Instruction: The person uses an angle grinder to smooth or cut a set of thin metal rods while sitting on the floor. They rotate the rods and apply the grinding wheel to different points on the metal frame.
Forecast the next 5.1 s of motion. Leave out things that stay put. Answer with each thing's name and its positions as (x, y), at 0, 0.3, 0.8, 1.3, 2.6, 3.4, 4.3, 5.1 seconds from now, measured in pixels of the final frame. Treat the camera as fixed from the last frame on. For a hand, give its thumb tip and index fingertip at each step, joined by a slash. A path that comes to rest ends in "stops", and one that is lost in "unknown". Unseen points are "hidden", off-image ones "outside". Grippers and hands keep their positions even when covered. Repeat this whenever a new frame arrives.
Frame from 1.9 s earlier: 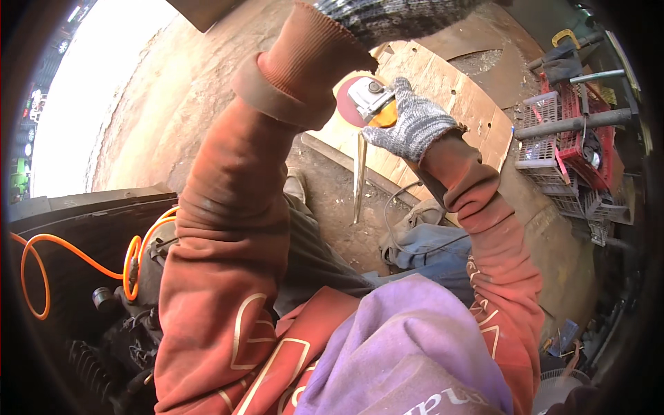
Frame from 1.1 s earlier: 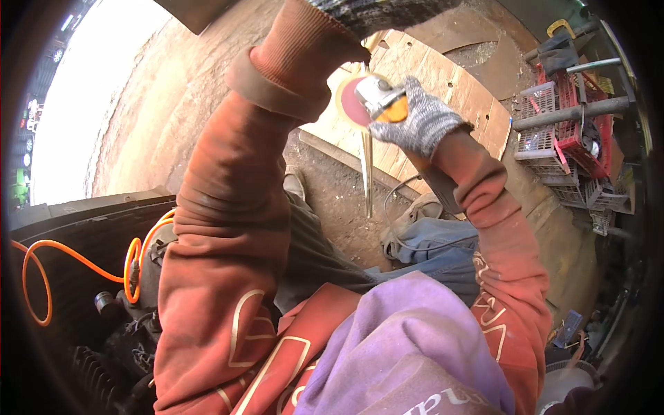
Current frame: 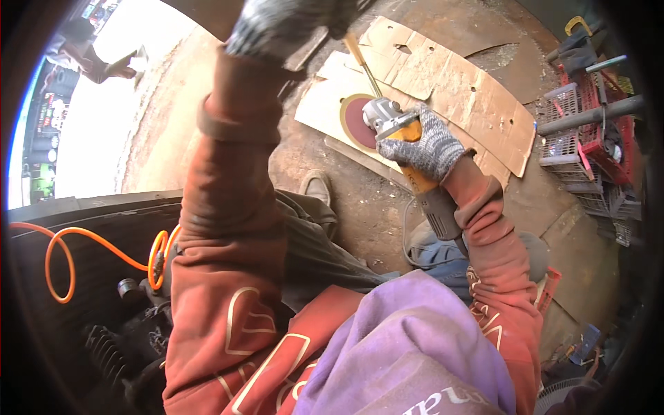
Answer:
yellow and grey angle grinder: (411, 158) (398, 149) (357, 145) (338, 133) (440, 124) (563, 192) (299, 179) (307, 157)
brass-coloured metal rod frame: (358, 54) (320, 66) (308, 68) (296, 71) (363, 55) (368, 28) (309, 90) (311, 88)
left hand: outside outside (162, 31)/(182, 25) (155, 43)/(168, 39) outside outside (140, 93)/(173, 83) (140, 93)/(171, 80)
right hand: (381, 145)/(397, 120) (366, 136)/(383, 111) (328, 129)/(347, 104) (317, 112)/(332, 98) (459, 84)/(445, 85) (607, 179)/(582, 151) (278, 157)/(292, 139) (288, 127)/(302, 115)

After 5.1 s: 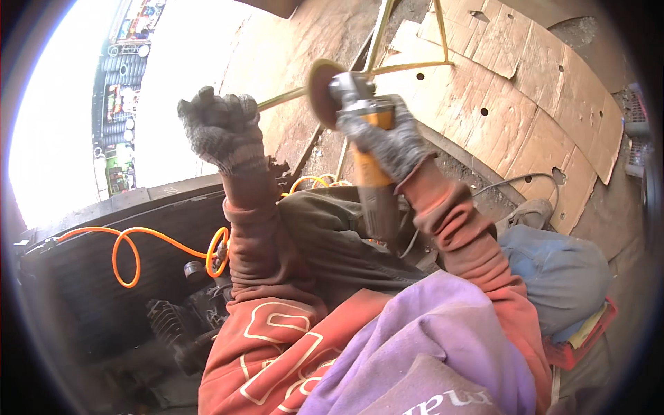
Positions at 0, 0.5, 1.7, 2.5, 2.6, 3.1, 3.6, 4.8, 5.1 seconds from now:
yellow and grey angle grinder: (369, 154) (347, 178) (370, 168) (389, 167) (414, 169) (641, 221) (629, 225) (423, 162) (416, 150)
brass-coloured metal rod frame: (369, 73) (369, 79) (382, 77) (374, 79) (362, 82) (387, 65) (401, 23) (355, 77) (348, 78)
left hand: (179, 107)/(207, 89) (181, 119)/(208, 98) (194, 106)/(218, 87) (194, 101)/(228, 86) (190, 97)/(226, 80) outside outside (149, 81)/(170, 66) (152, 72)/(168, 63)
right hand: (345, 122)/(363, 104) (323, 152)/(335, 122) (352, 137)/(369, 118) (371, 129)/(391, 115) (408, 122)/(412, 106) unknown

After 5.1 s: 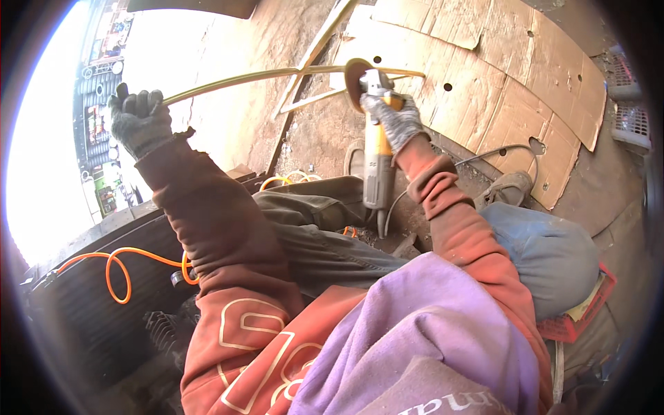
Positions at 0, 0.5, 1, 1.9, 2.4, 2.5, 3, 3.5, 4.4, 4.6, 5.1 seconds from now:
yellow and grey angle grinder: (379, 135) (381, 123) (384, 125) (395, 136) (405, 132) (401, 129) (388, 130) (377, 134) (420, 150) (463, 137) hidden
brass-coloured metal rod frame: (302, 71) (305, 40) (321, 30) (323, 48) (327, 50) (323, 51) (302, 56) (295, 63) (310, 53) (322, 38) (322, 35)
left hand: (116, 96)/(129, 86) (123, 29)/(143, 21) outside (117, 26)/(135, 45) (116, 35)/(126, 48) (121, 36)/(128, 44) (145, 52)/(146, 59) (138, 60)/(147, 74) (137, 45)/(157, 43) outside (317, 12)/(333, 20)
right hand: (366, 97)/(378, 94) (373, 84)/(387, 81) (377, 83)/(391, 81) (384, 95)/(396, 90) (399, 92)/(413, 90) (395, 92)/(409, 89) (385, 92)/(402, 88) (373, 95)/(387, 87) (420, 115)/(430, 114) (480, 105)/(480, 104) unknown

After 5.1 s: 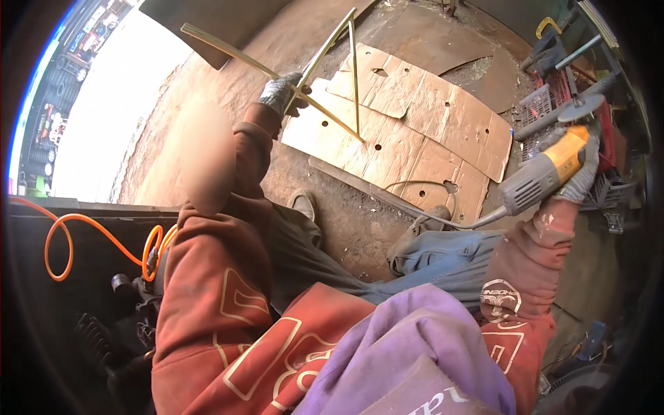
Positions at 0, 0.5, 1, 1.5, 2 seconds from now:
yellow and grey angle grinder: (558, 161) (533, 166) (531, 166) (517, 155) (509, 165)
brass-coloured metal rod frame: (298, 91) (301, 68) (321, 86) (326, 89) (318, 78)
left hand: (301, 73)/(308, 82) (294, 61)/(305, 54) (324, 75)/(330, 86) (349, 71)/(344, 81) (313, 35)/(312, 39)
right hand: (592, 135)/(568, 123) (559, 141)/(541, 134) (556, 140)/(539, 138) (553, 127)/(532, 124) (561, 132)/(536, 119)

